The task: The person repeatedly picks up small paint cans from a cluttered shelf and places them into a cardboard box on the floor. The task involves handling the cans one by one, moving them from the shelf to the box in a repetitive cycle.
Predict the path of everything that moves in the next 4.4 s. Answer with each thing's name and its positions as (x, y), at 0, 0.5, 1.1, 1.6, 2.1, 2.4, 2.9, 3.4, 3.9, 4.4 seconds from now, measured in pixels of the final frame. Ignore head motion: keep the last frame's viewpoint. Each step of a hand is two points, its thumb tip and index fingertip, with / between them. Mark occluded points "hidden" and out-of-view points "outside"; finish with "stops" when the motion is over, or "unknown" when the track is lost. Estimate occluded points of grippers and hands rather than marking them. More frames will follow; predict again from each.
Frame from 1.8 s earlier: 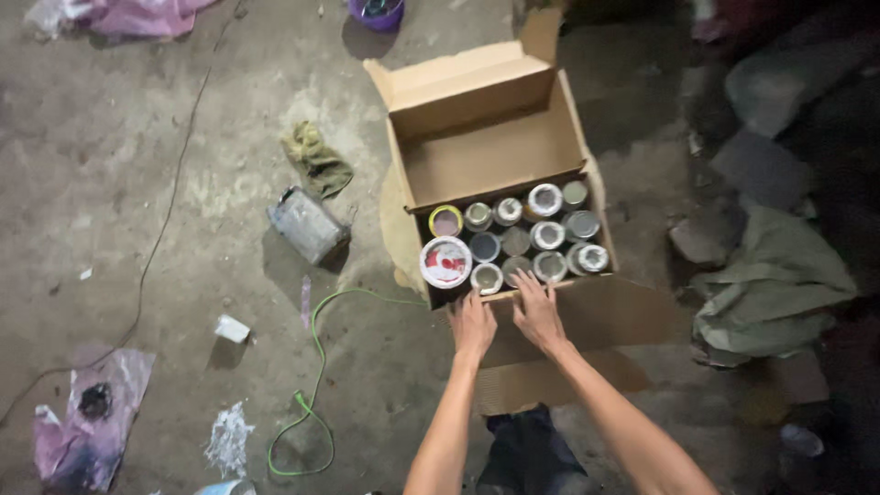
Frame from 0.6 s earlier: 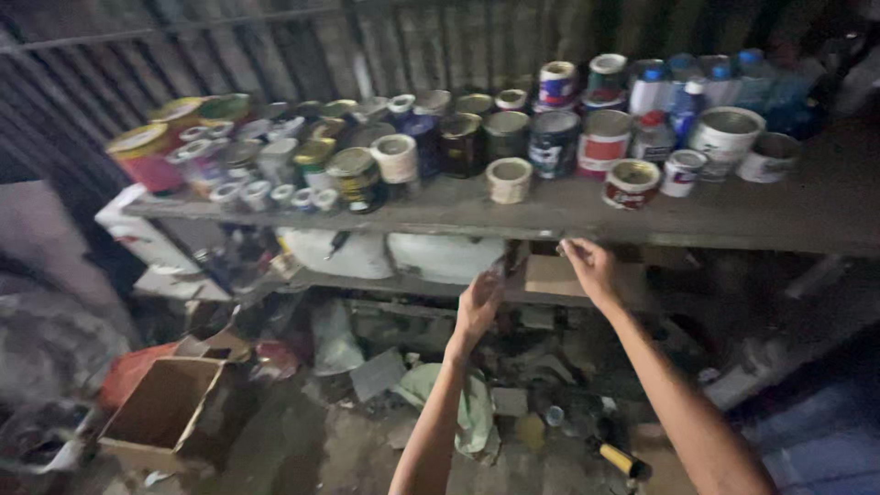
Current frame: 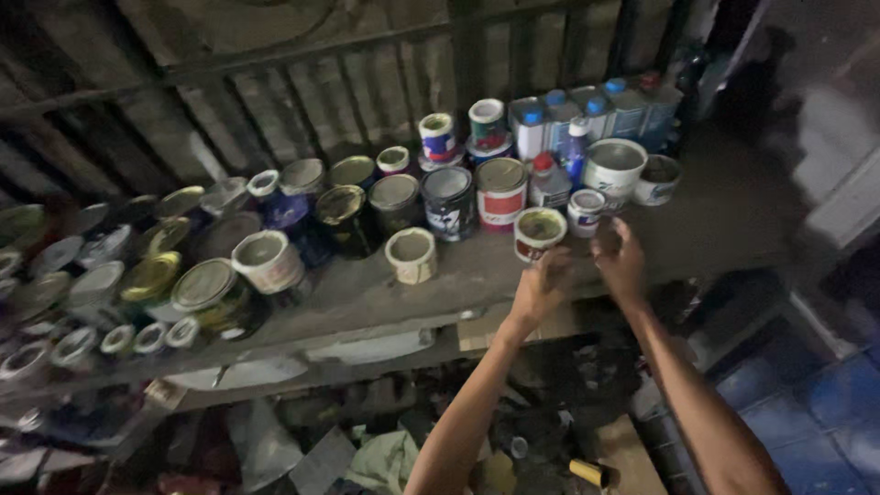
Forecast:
small white paint can with grey lid: (587, 212) (597, 219) (575, 223) (371, 392) outside outside outside outside outside outside
left hand: (569, 277)/(566, 252) (604, 231)/(585, 203) (588, 217)/(558, 212) (368, 418)/(338, 399) outside outside outside outside outside outside
right hand: (597, 239)/(615, 218) (599, 226)/(616, 198) (594, 237)/(606, 203) (392, 458)/(363, 429) outside outside outside outside outside outside

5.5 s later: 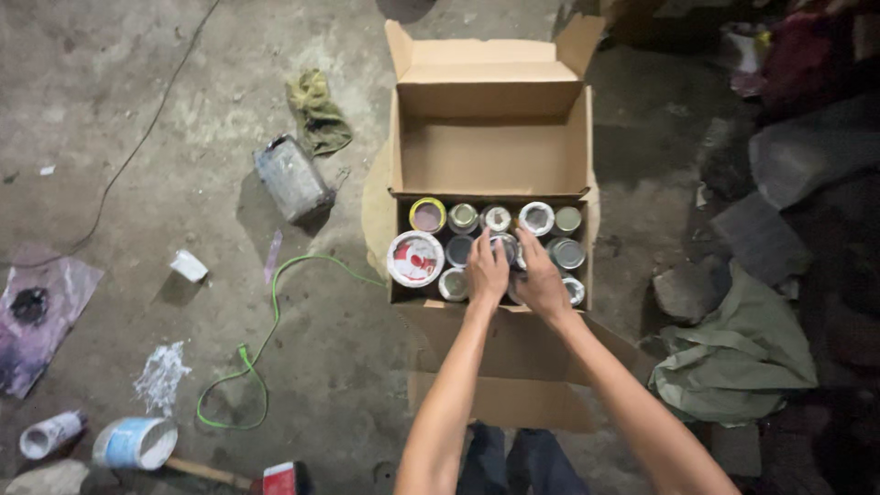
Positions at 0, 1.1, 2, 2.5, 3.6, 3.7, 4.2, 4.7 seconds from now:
left hand: (498, 241)/(489, 227) (507, 244)/(497, 230) (508, 262)/(489, 242) outside/(841, 292) unknown
right hand: (523, 274)/(520, 230) (529, 290)/(520, 246) (578, 286)/(592, 257) outside unknown

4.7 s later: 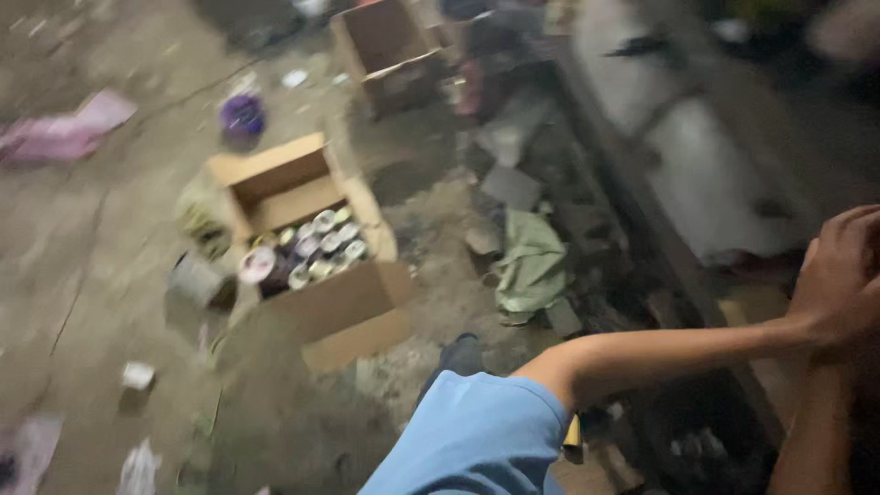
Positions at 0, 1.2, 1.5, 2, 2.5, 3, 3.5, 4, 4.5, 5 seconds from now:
dark red paint can with white rim and olive lid: hidden (243, 294) (224, 269) (237, 232) (247, 239) (248, 241) (253, 241) (255, 242) (258, 245) (252, 250)
left hand: outside/(873, 223) (254, 307)/(245, 300) (231, 281)/(221, 277) (243, 243)/(232, 230) (247, 248)/(243, 237) (248, 248)/(248, 243) (245, 250)/(244, 243) (247, 252)/(249, 248) (249, 255)/(255, 251) (228, 262)/(231, 260)

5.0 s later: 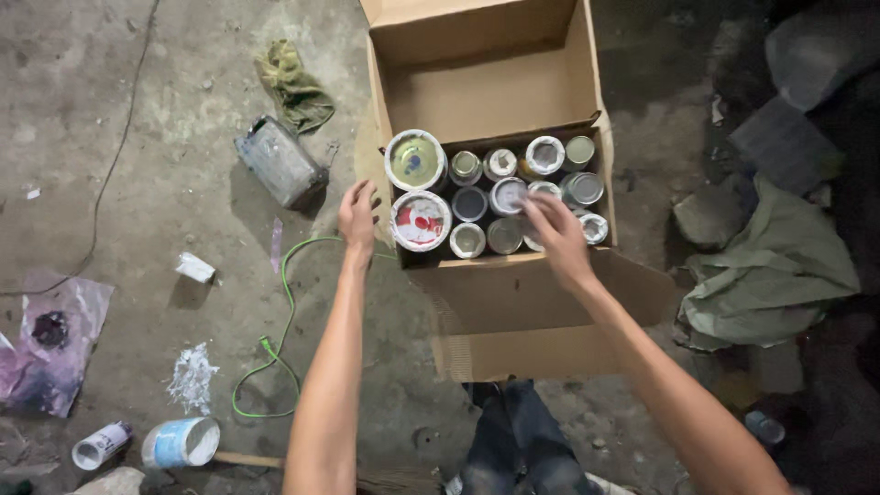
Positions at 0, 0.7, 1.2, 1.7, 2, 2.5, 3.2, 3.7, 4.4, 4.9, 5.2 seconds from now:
cream paint can with grey-beige lid: hidden hidden hidden hidden hidden outside outside (671, 369) (464, 247) stops
left hand: (368, 186)/(368, 179) (844, 341)/(835, 293) unknown
right hand: (532, 210)/(527, 197) outside unknown

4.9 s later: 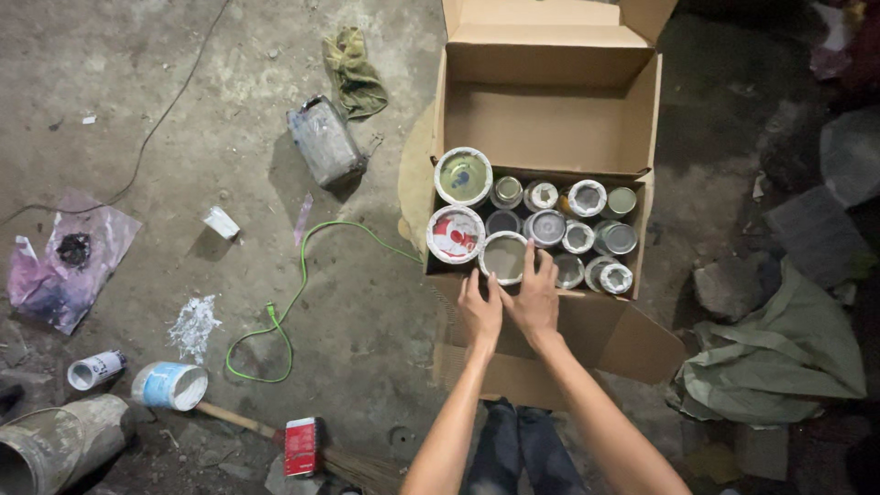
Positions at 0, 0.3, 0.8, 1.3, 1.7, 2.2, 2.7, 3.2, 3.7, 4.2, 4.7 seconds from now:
cream paint can with grey-beige lid: (506, 258) (506, 262) (511, 262) (510, 263) (534, 289) stops
left hand: (491, 275)/(476, 267) (489, 273)/(474, 272) (494, 276)/(472, 275) (494, 277)/(474, 277) (494, 277)/(474, 277) (496, 283)/(478, 281) (658, 310)/(642, 294) unknown
right hand: (493, 282)/(533, 240) (500, 293)/(534, 247) (520, 270)/(555, 231) (541, 259)/(534, 233) (548, 259)/(543, 235) (542, 258)/(552, 230) (707, 354)/(734, 330) unknown

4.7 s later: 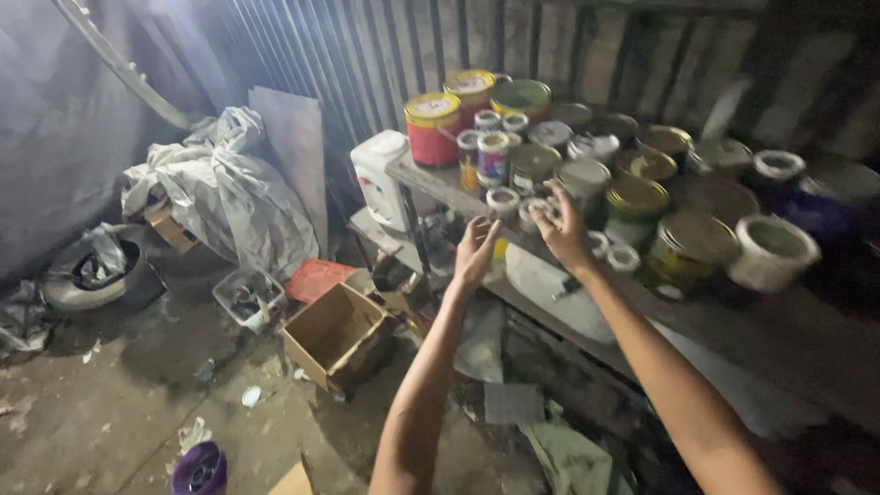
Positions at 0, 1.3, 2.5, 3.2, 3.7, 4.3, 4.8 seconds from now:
small purple-labelled paint can with white rim: (494, 157) (391, 275) outside outside outside stops
left hand: (496, 227)/(486, 218) (386, 280)/(373, 267) outside outside outside outside outside
right hand: (533, 213)/(547, 185) (385, 293)/(396, 260) outside outside outside outside outside

